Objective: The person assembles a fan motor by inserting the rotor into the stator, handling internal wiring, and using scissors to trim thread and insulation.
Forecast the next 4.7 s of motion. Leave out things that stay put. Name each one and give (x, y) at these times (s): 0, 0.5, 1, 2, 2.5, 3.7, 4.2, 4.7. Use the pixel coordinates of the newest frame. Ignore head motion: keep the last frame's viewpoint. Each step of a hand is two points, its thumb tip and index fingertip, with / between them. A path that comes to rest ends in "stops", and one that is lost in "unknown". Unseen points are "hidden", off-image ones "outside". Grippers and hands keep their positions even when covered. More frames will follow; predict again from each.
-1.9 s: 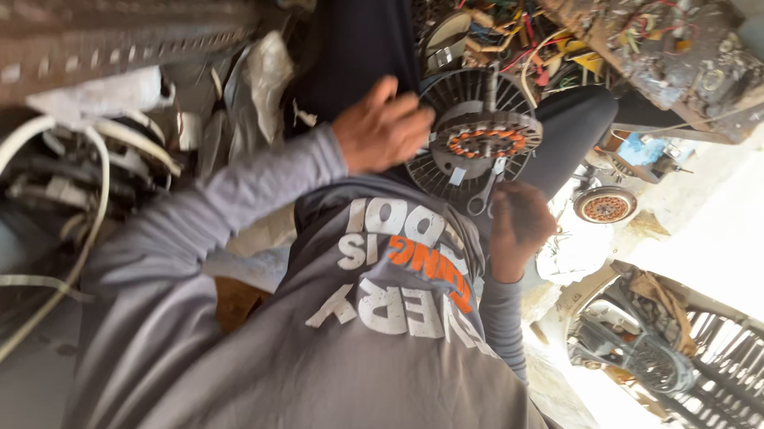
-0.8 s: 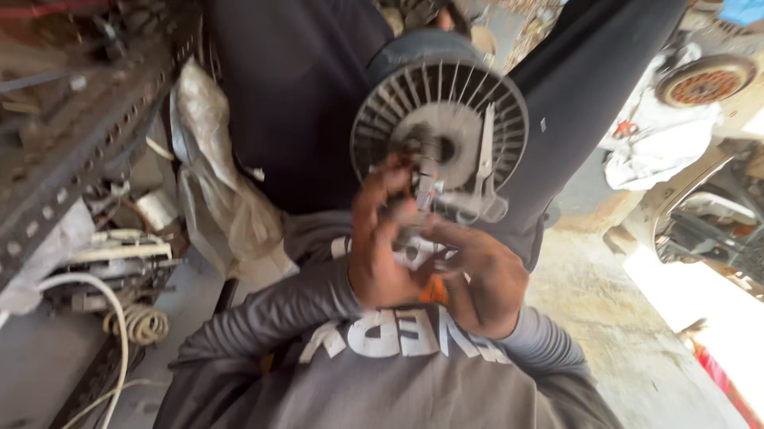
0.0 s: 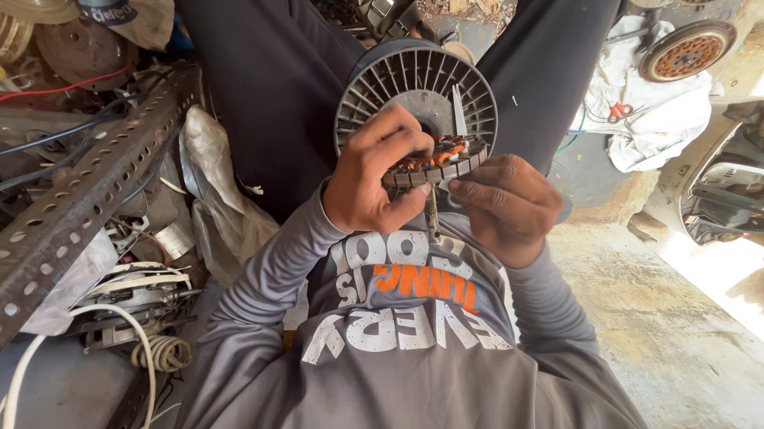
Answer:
fan motor stator with copper windings and shaft: (436, 162) (433, 162) (437, 160) (434, 152) (424, 150) (409, 151) (419, 165) (429, 167)
left hand: (422, 189)/(424, 151) (424, 183)/(423, 157) (427, 184)/(426, 158) (423, 179)/(424, 148) (419, 186)/(418, 154) (382, 172)/(382, 132) (375, 181)/(369, 170) (396, 211)/(396, 206)
right hand: (455, 188)/(457, 181) (461, 186)/(457, 178) (452, 185)/(457, 175) (446, 178)/(448, 170) (430, 183)/(452, 173) (441, 175)/(472, 178) (448, 178)/(481, 156) (439, 222)/(467, 204)

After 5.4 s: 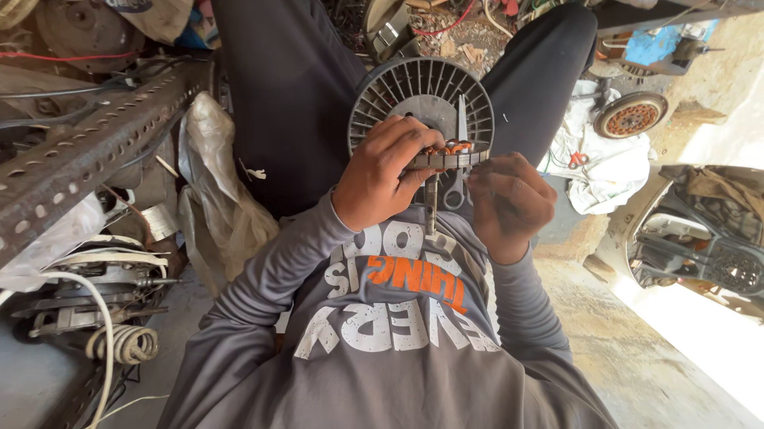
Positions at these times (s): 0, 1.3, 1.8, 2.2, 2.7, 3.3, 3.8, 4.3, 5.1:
fan motor stator with copper windings and shaft: (442, 156) (450, 140) (452, 132) (437, 128) (430, 112) (436, 133) (437, 148) stops
left hand: (433, 173)/(431, 143) (438, 167)/(432, 146) (439, 161)/(433, 139) (442, 171)/(429, 141) (450, 147)/(428, 131) (384, 142)/(367, 120) (379, 155)/(372, 147) (370, 155)/(371, 149) (408, 224)/(410, 211)
right hand: (472, 171)/(480, 175) (469, 170)/(466, 162) (462, 163)/(460, 151) (454, 166)/(477, 160) (448, 167)/(474, 165) (465, 153)/(485, 158) (495, 160)/(513, 173) (497, 173)/(516, 182) (420, 232)/(424, 228)

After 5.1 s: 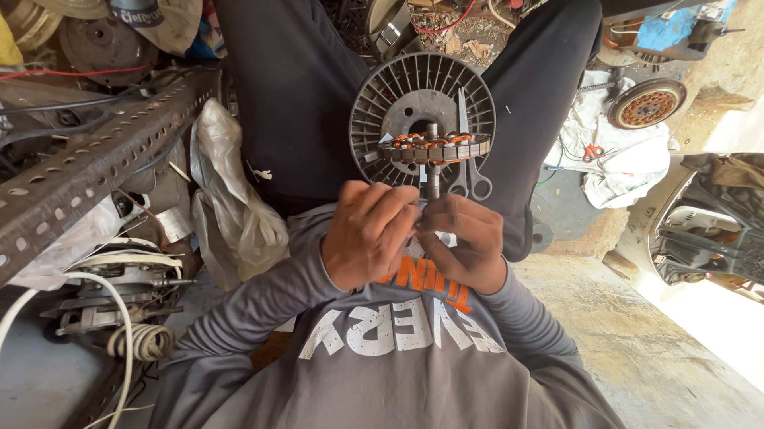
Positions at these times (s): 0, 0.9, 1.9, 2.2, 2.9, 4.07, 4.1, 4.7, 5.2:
fan motor stator with copper windings and shaft: (433, 148) (439, 137) (442, 136) (442, 135) (427, 135) (427, 125) (428, 124) (440, 121) (437, 140)
left hand: (409, 225)/(411, 211) (432, 157)/(427, 132) (440, 161)/(435, 139) (441, 160)/(435, 136) (431, 168)/(426, 136) (442, 164)/(428, 141) (443, 163)/(431, 140) (446, 144)/(452, 106) (380, 122)/(370, 103)
right hand: (422, 233)/(425, 228) (460, 156)/(467, 157) (462, 159)/(457, 153) (459, 154)/(454, 149) (445, 157)/(471, 142) (448, 152)/(479, 159) (448, 152)/(480, 157) (451, 135)/(461, 135) (460, 155)/(495, 136)

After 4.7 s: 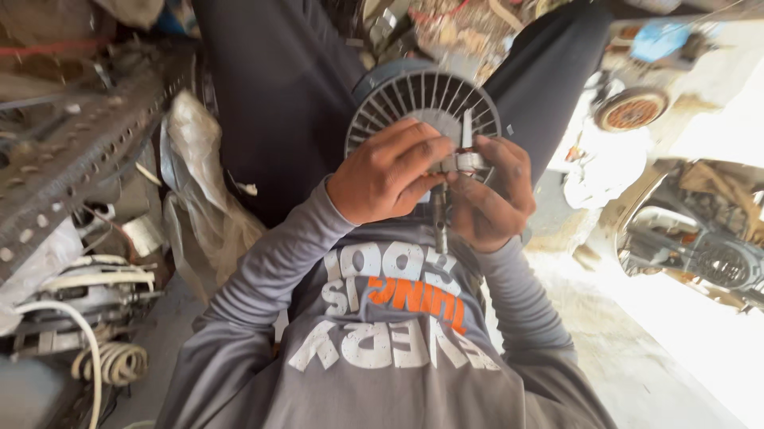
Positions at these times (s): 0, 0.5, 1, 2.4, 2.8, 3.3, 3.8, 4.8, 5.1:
fan motor stator with copper windings and shaft: (439, 162) (435, 174) (434, 175) (444, 177) (442, 173) (447, 171) (441, 178) (446, 172) (444, 184)
left hand: (444, 183)/(453, 149) (374, 162)/(363, 142) (379, 179)/(375, 164) (442, 206)/(443, 172) (442, 198)/(447, 169) (445, 192)/(453, 164) (449, 202)/(443, 162) (448, 200)/(457, 166) (450, 209)/(469, 175)
right hand: (449, 175)/(461, 178) (458, 197)/(496, 178) (463, 202)/(493, 177) (466, 204)/(469, 203) (465, 198)/(466, 198) (464, 196)/(465, 191) (457, 201)/(481, 202) (461, 194)/(479, 197) (442, 192)/(460, 199)

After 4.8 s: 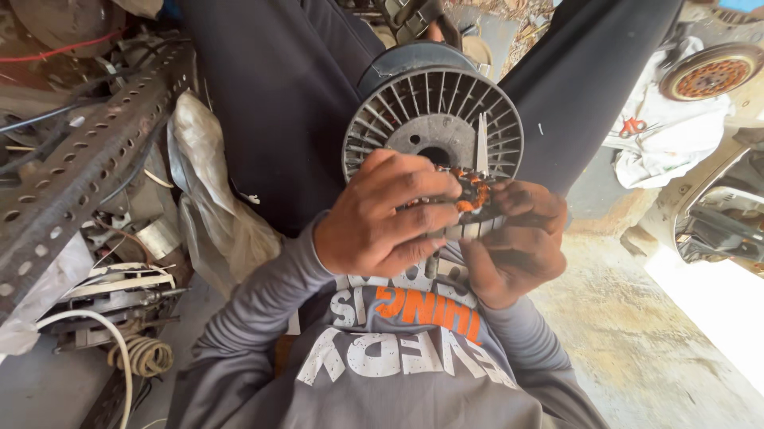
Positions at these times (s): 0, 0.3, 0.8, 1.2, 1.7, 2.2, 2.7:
left hand: (445, 246)/(455, 211) (448, 251)/(470, 222) (421, 253)/(414, 205) (372, 202)/(360, 195) (374, 203)/(379, 196) (412, 283)/(418, 275) (429, 236)/(418, 192)
right hand: (462, 234)/(484, 240) (442, 228)/(461, 242) (461, 230)/(477, 236) (480, 240)/(490, 238) (521, 243)/(529, 245) (422, 303)/(436, 294) (481, 266)/(483, 270)

